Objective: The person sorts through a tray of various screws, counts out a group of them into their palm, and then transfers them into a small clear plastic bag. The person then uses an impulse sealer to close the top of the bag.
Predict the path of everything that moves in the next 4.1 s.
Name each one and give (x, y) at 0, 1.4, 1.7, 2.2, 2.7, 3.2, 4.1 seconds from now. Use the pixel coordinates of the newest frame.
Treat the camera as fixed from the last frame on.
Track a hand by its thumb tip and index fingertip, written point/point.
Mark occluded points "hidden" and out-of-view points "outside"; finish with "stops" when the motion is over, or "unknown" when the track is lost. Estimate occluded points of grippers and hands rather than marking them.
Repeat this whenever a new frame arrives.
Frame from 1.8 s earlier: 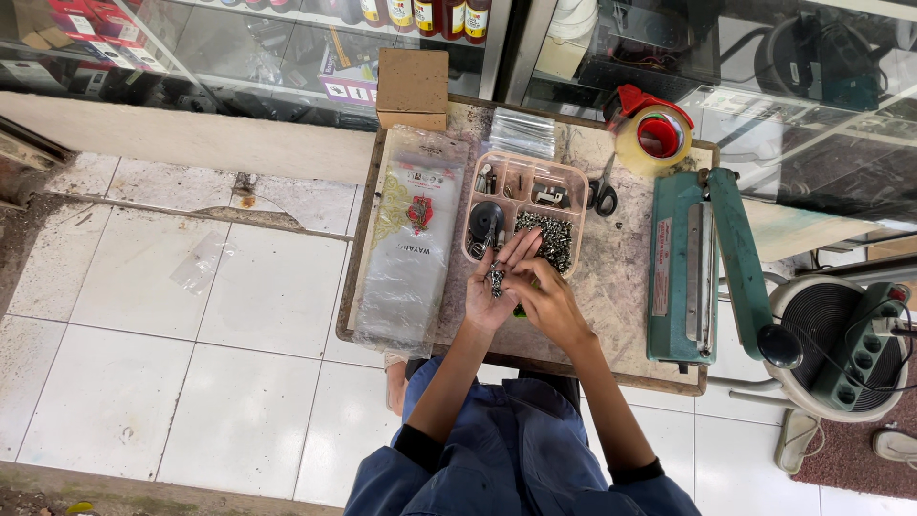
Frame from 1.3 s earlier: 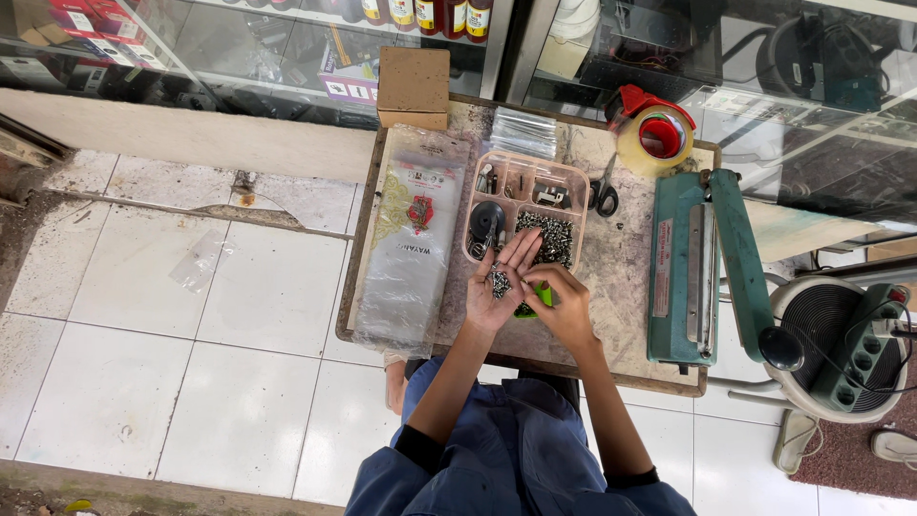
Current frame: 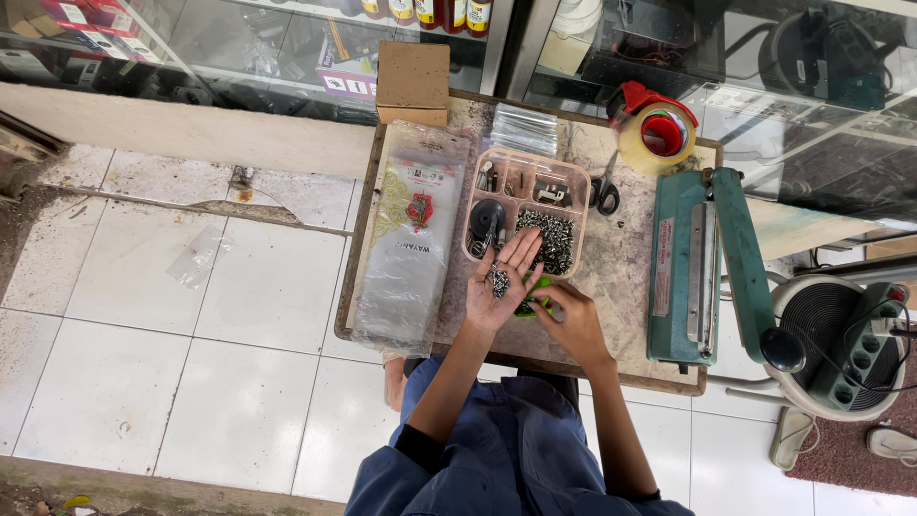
right hand: (532, 302)/(530, 295) (504, 300)/(505, 292) (494, 303)/(508, 294) (504, 300)/(509, 295) (517, 300)/(524, 298) (534, 299)/(532, 293) (505, 298)/(501, 287)

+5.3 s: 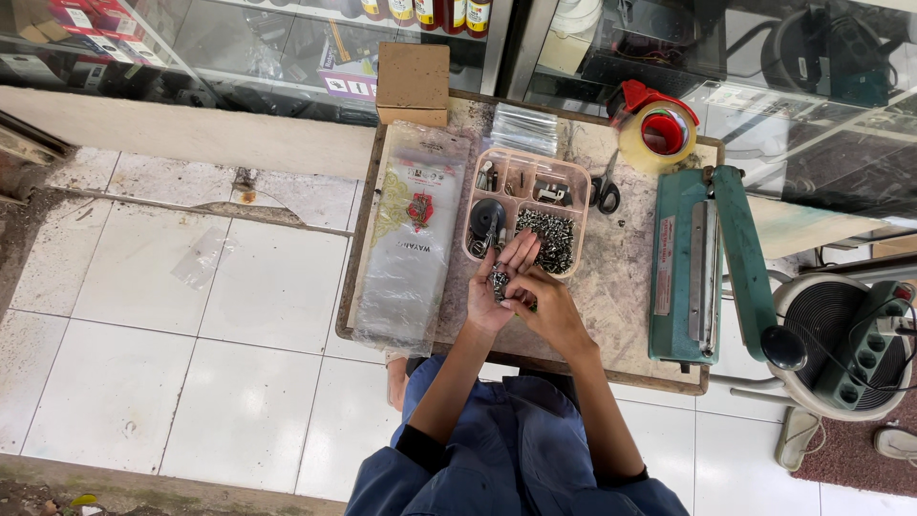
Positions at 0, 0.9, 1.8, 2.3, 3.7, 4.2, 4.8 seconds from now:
left hand: (492, 249)/(525, 231) (491, 248)/(524, 231) (509, 260)/(521, 228) (486, 246)/(529, 229) stops
right hand: (507, 305)/(505, 294) (510, 300)/(508, 293) (528, 289)/(522, 284) (519, 275)/(503, 267) (513, 285)/(506, 279) (511, 286)/(506, 282) (537, 287)/(532, 288)

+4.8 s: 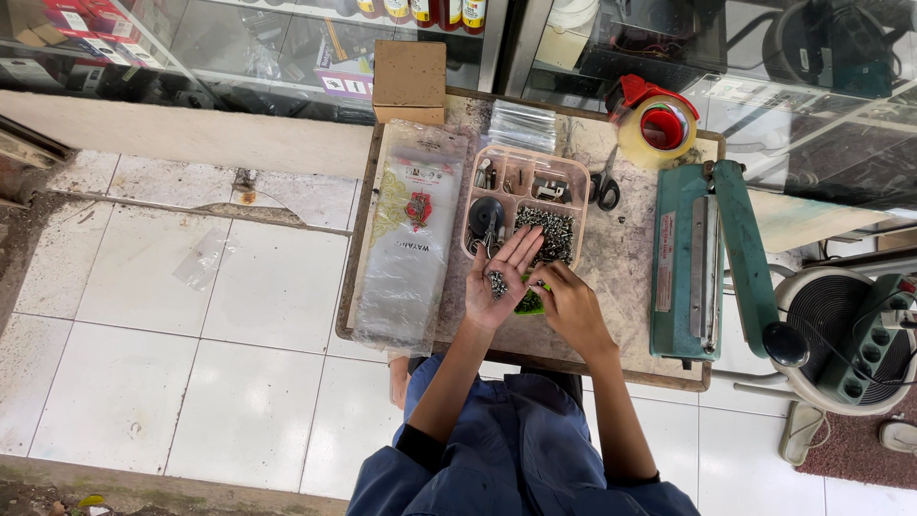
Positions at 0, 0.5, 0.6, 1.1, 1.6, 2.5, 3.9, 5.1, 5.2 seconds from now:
right hand: (535, 284)/(530, 285) (524, 293)/(518, 288) (515, 292)/(509, 287) (504, 294)/(502, 293) (500, 295)/(502, 291) (499, 294)/(501, 297) (516, 289)/(511, 284) (513, 299)/(515, 292) (515, 295)/(517, 290)

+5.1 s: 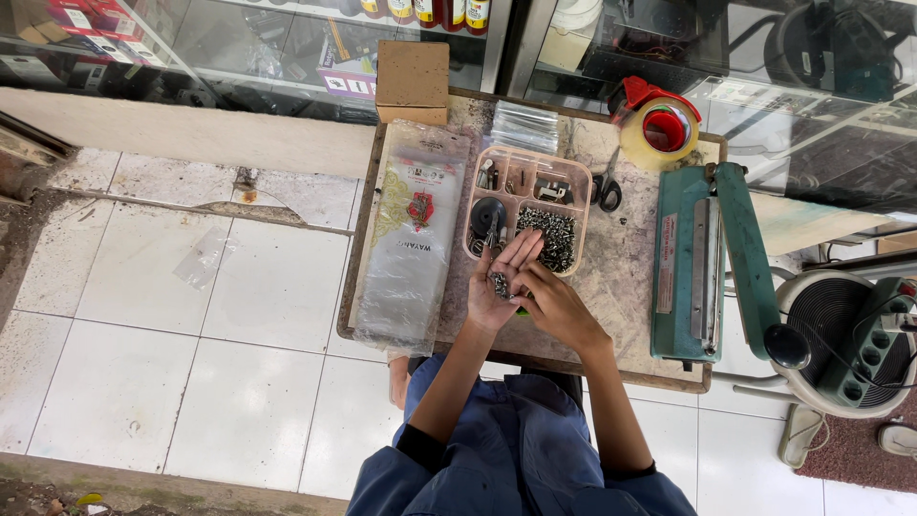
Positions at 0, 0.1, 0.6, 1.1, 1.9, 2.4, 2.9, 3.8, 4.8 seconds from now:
left hand: (484, 246)/(528, 229) (483, 246)/(527, 229) (489, 244)/(527, 226) (487, 236)/(522, 219) (568, 216)/(566, 225) (576, 222)/(562, 230) (566, 222)/(575, 226) (441, 371)/(451, 380) (400, 343)/(382, 341)
right hand: (514, 300)/(517, 293) (517, 296)/(519, 292) (526, 291)/(523, 289) (543, 290)/(538, 287) (528, 300)/(524, 300) (531, 302)/(524, 301) (544, 271)/(552, 275) (551, 240)/(550, 230) (437, 278)/(416, 269)

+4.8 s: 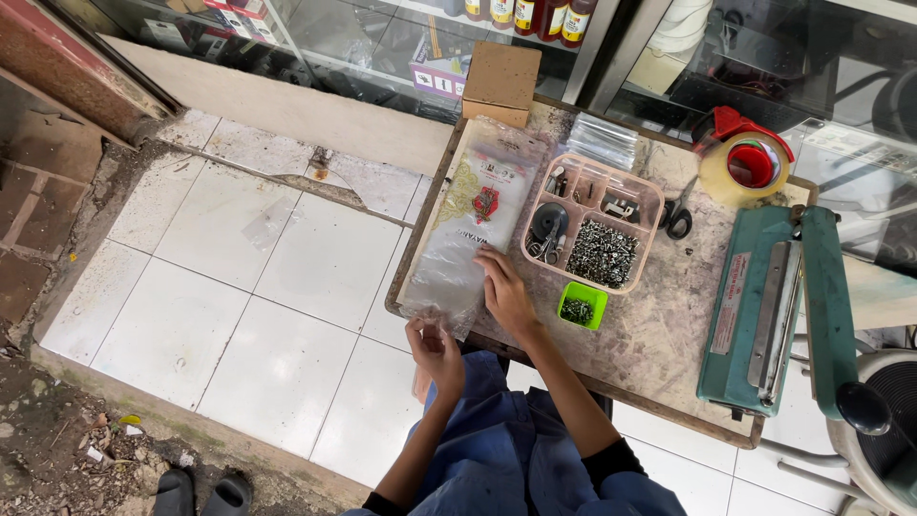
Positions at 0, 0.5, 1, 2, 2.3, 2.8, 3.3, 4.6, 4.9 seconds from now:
small clear plastic bag: hidden hidden hidden hidden (433, 316) (450, 336) (569, 296) (519, 305) (520, 307)
left hand: (443, 329)/(427, 323) (437, 301)/(439, 307) (437, 325)/(435, 317) (443, 315)/(447, 314) (431, 332)/(435, 333) (422, 291)/(432, 316) (582, 305)/(567, 289) unknown
right hand: (491, 272)/(472, 260) (489, 270)/(474, 263) (486, 272)/(474, 264) (486, 270)/(474, 262) (486, 270)/(474, 260) (499, 272)/(482, 261) (589, 296)/(589, 297) (531, 333)/(533, 337) (533, 335)/(533, 339)

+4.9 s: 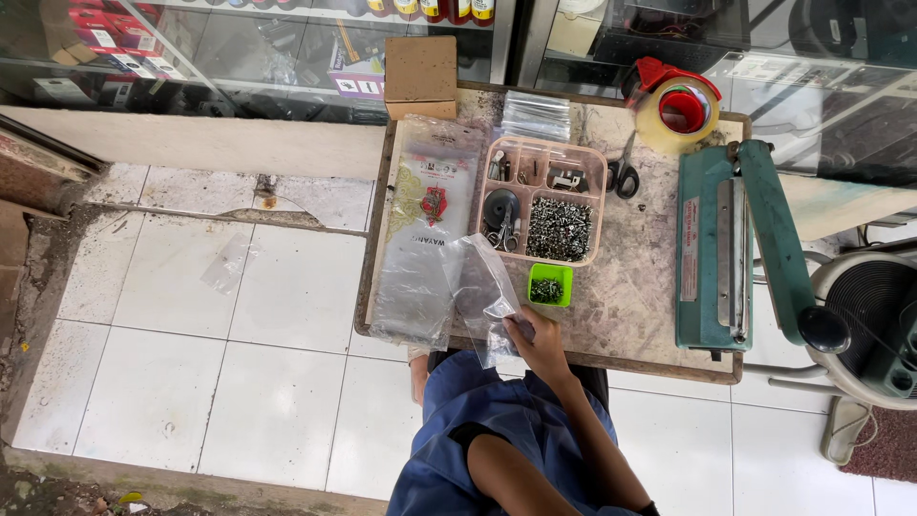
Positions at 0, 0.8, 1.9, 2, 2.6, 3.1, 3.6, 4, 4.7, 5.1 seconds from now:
small green plastic cup: (549, 285) (549, 285) (549, 285) (549, 285) (549, 285) (549, 287) (558, 296) (568, 311) (562, 307) (560, 310)
small clear plastic bag: (487, 297) (485, 303) (512, 338) (509, 307) (485, 266) (381, 285) (474, 290) (501, 295) (490, 310) (489, 309)
right hand: (506, 322)/(507, 325) (505, 332)/(512, 336) (572, 345)/(572, 297) (554, 315)/(565, 265) (519, 299)/(533, 264) (536, 306)/(570, 272) (551, 313)/(578, 275) (562, 338)/(579, 286) (561, 329)/(572, 282) (560, 330)/(565, 285)

